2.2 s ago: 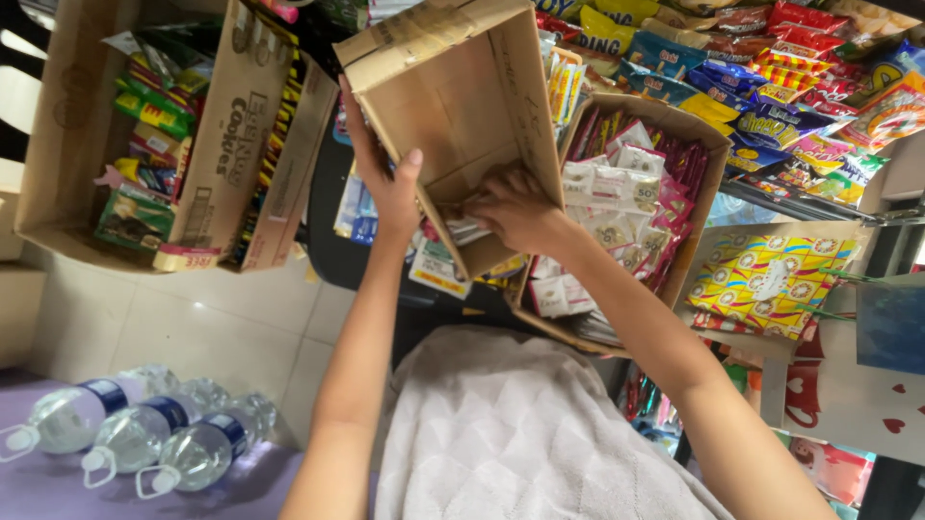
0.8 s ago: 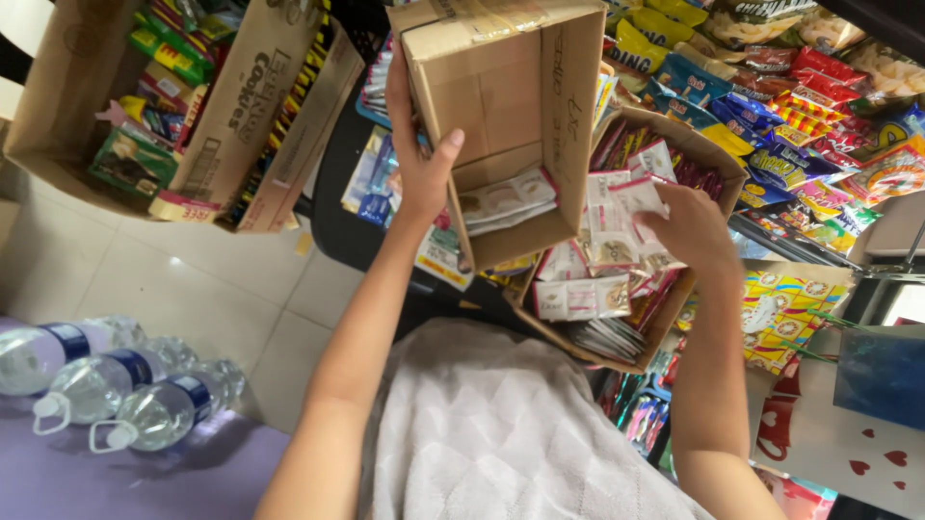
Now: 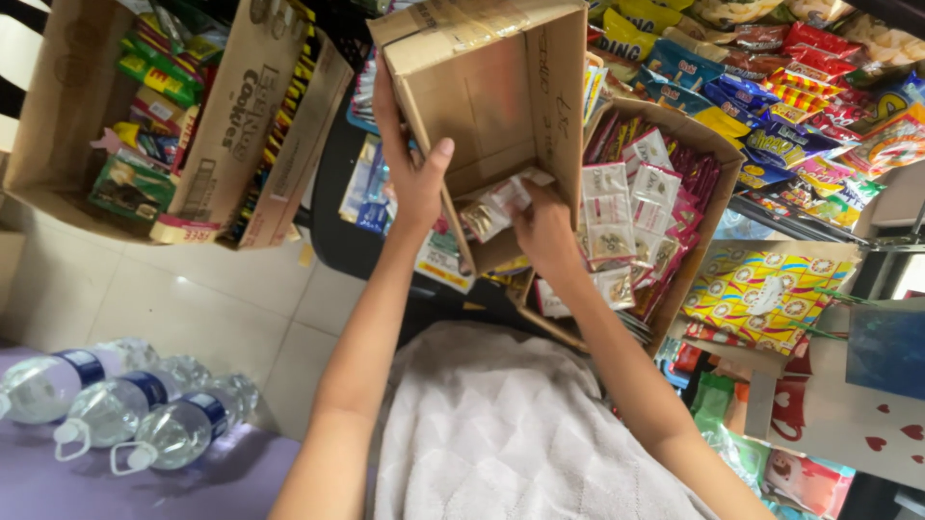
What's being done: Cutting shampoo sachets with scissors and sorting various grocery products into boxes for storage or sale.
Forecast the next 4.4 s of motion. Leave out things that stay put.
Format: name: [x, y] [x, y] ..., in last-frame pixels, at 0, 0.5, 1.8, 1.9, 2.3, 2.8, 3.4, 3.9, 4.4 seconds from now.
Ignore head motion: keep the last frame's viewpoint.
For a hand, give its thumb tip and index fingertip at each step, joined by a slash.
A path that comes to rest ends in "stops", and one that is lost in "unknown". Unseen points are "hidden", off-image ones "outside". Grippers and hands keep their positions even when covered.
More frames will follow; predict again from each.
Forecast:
white and pink sachet strip: [607, 212] [607, 212] [600, 223] [615, 220] [631, 225] [619, 229] [603, 215] [624, 208] [512, 203]
right hand: [512, 207]/[521, 182] [499, 214]/[489, 177] [596, 206]/[617, 202] [625, 204]/[637, 200] [635, 216]/[663, 184] [646, 205]/[654, 184] [595, 202]/[621, 189] [626, 207]/[652, 163] [529, 188]/[535, 173]

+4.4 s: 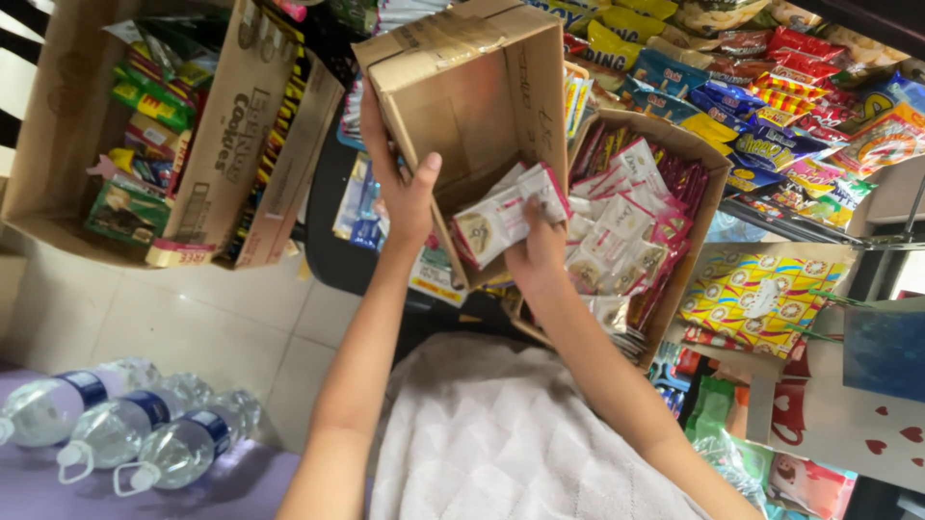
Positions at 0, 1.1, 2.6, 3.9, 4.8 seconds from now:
white and pink sachet strip: [509, 214] [488, 205] [503, 206] [496, 209] hidden
folded white and pink sachets: [596, 312] [596, 312] [607, 304] [583, 303] [507, 211]
right hand: [525, 198]/[532, 183] [463, 235]/[466, 203] [594, 289]/[607, 263] [580, 306]/[581, 284] [515, 190]/[509, 177]

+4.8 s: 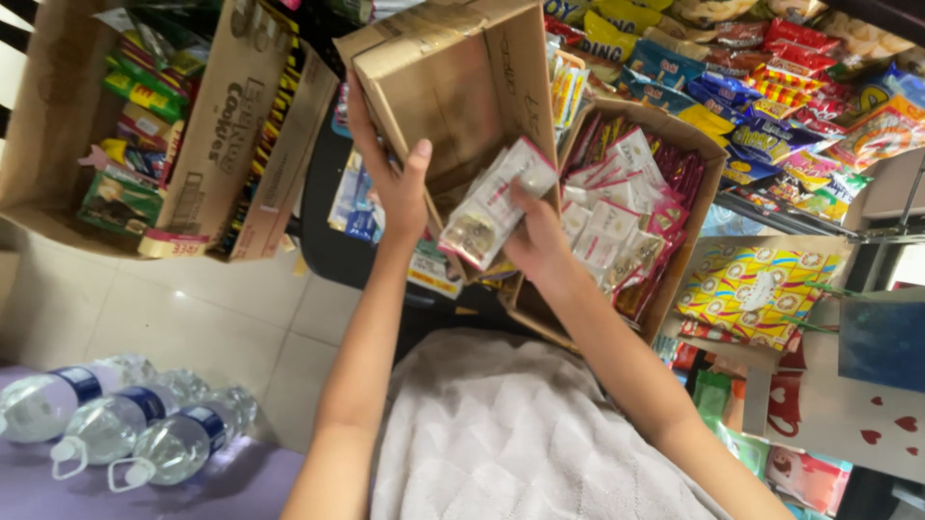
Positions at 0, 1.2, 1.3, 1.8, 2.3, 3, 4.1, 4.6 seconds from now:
small open cardboard box with handwriting: [454, 123] [457, 130] [458, 130] [465, 123] [466, 127] [471, 132] [476, 128] [479, 130]
bunch of white and pink sachets: [604, 240] [604, 240] [604, 240] [604, 240] [599, 255] [587, 252] [607, 251] [605, 237]
right hand: [509, 184]/[503, 172] [454, 215]/[437, 184] [456, 221]/[439, 190] [463, 223]/[446, 192] [588, 255]/[641, 226] [584, 240]/[603, 204] [576, 300]/[572, 286] [598, 266]/[598, 209]

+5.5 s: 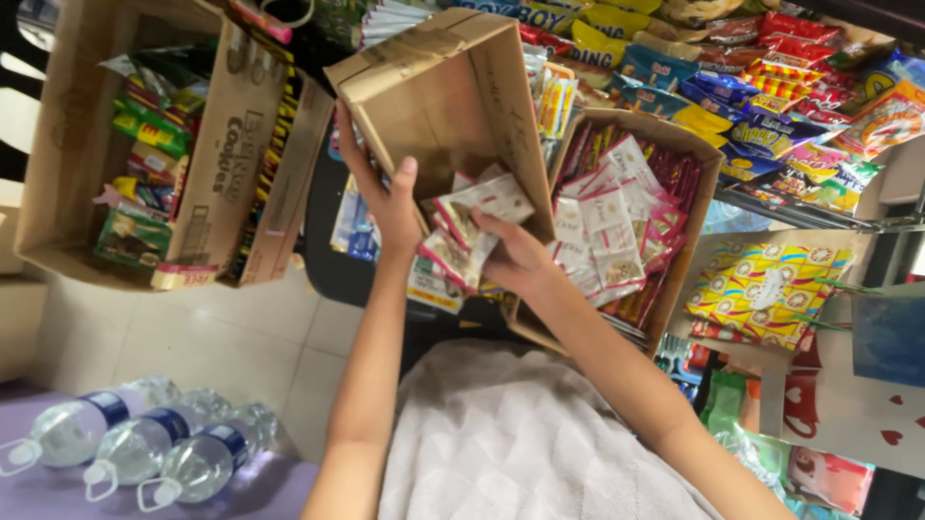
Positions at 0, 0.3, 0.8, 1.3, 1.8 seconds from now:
bunch of white and pink sachets: [476, 225] [477, 222] [485, 195] [475, 200] [483, 192]
right hand: [478, 210]/[460, 206] [478, 218]/[472, 191] [466, 210]/[481, 184] [471, 242]/[460, 228] [440, 221]/[423, 181]

